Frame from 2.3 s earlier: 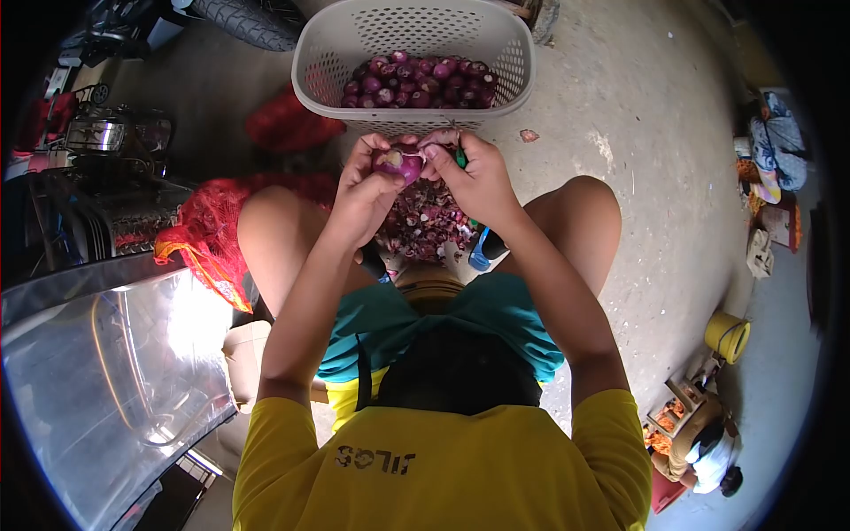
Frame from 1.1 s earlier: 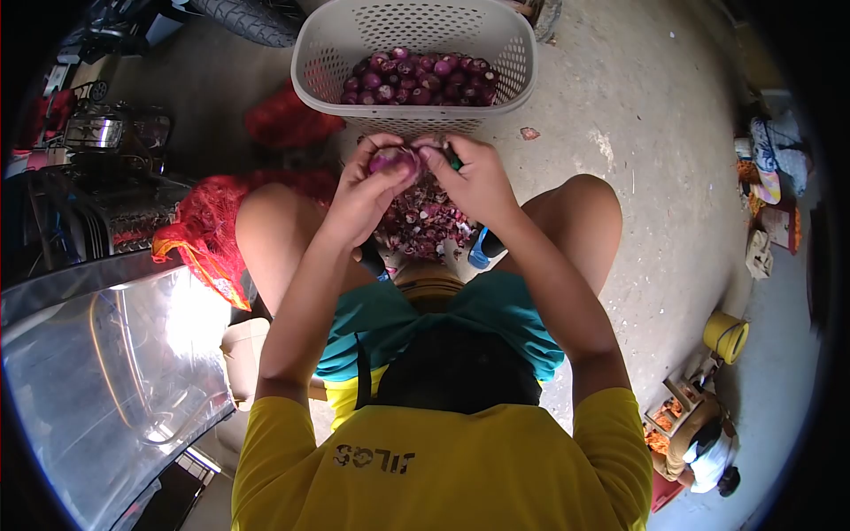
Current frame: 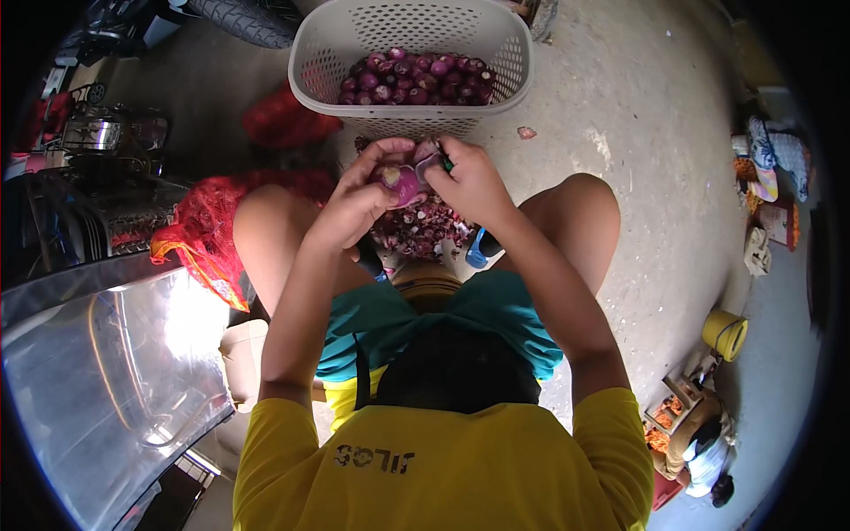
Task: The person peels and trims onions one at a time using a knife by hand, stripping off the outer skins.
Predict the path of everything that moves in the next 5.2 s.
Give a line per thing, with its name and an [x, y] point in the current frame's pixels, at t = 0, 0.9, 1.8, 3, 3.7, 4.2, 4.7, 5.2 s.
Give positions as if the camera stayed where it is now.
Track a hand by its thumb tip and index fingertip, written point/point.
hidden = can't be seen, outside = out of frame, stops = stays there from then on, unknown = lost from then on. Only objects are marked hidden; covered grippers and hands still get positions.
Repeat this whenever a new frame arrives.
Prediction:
red onion: [401, 182] [397, 161] [380, 155] [381, 120] hidden hidden hidden hidden
green-handled knife: [445, 163] [449, 164] [450, 147] [470, 138] [439, 145] [448, 133] [434, 129] [433, 136]
left hand: [390, 194]/[409, 144] [394, 157]/[403, 134] [368, 146]/[381, 128] [364, 100]/[376, 111] [363, 153]/[350, 131] [371, 170]/[374, 142] [194, 257]/[196, 255] [213, 218]/[211, 212]
right hand: [429, 167]/[433, 154] [418, 169]/[422, 146] [434, 150]/[443, 135] [450, 143]/[459, 129] [437, 162]/[436, 129] [439, 147]/[448, 122] [437, 147]/[436, 119] [434, 149]/[442, 131]

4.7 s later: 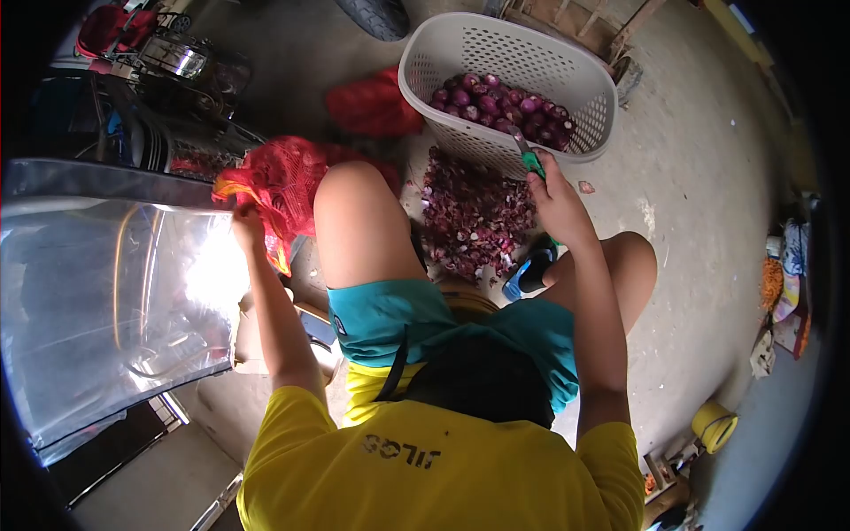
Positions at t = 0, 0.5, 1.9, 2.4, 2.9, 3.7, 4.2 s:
red onion: hidden hidden [495, 184] [501, 191] [491, 165] [480, 165] [496, 173]
green-handled knife: [531, 161] [527, 167] [541, 178] [538, 189] [544, 176] [536, 179] [523, 181]
left hand: [250, 206]/[252, 204] [281, 176]/[279, 170] [492, 166]/[508, 157] [497, 170]/[503, 157] [478, 144]/[495, 136] [469, 134]/[493, 146] [481, 144]/[510, 151]
right hand: [530, 177]/[534, 153] [527, 178]/[535, 165] [512, 196]/[541, 177] [516, 179]/[518, 190] [524, 197]/[536, 173] [522, 193]/[538, 167] [492, 195]/[517, 178]

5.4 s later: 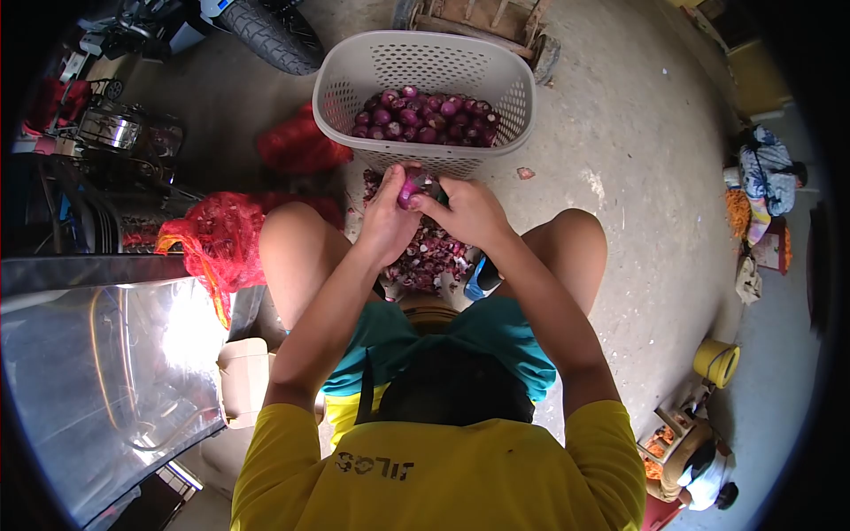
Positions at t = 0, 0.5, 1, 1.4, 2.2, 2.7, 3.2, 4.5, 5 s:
red onion: [413, 190] [411, 177] [396, 172] [389, 174] [396, 180] [406, 183] [398, 176] [409, 191] [407, 184]
green-handled knife: [438, 192] [438, 189] [425, 213] [445, 218] [449, 190] [436, 191] [430, 189] [442, 190] [449, 189]
left hand: [392, 166]/[418, 165] [390, 166]/[405, 154] [372, 159]/[391, 149] [365, 160]/[378, 156] [371, 166]/[405, 162] [383, 174]/[414, 161] [391, 180]/[391, 158] [401, 195]/[404, 166] [395, 193]/[398, 165]
right hand: [413, 204]/[436, 196] [419, 186]/[439, 195] [406, 225]/[425, 210] [426, 231]/[449, 221] [422, 207]/[443, 176] [410, 197]/[431, 185] [413, 194]/[426, 193] [420, 194]/[439, 192] [428, 189]/[439, 182]

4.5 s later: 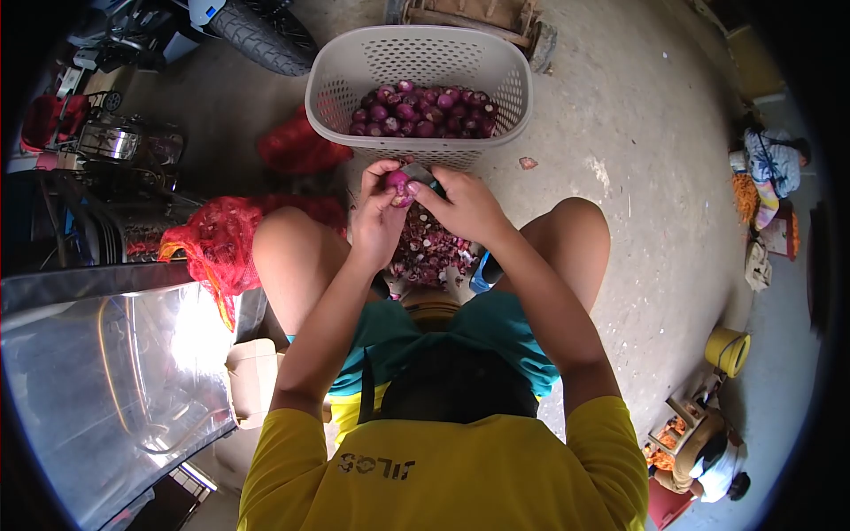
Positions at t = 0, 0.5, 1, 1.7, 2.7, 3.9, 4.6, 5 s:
left hand: [391, 192]/[393, 163] [386, 191]/[387, 162] [390, 190]/[398, 148] [373, 178]/[378, 162] [378, 178]/[380, 156] [390, 183]/[379, 172] [403, 191]/[377, 185] [395, 192]/[371, 191]
right hand: [411, 190]/[432, 187] [418, 185]/[431, 177] [414, 184]/[424, 185] [440, 195]/[446, 178] [419, 197]/[431, 192] [414, 189]/[426, 181] [412, 186]/[423, 188] [410, 197]/[430, 196]

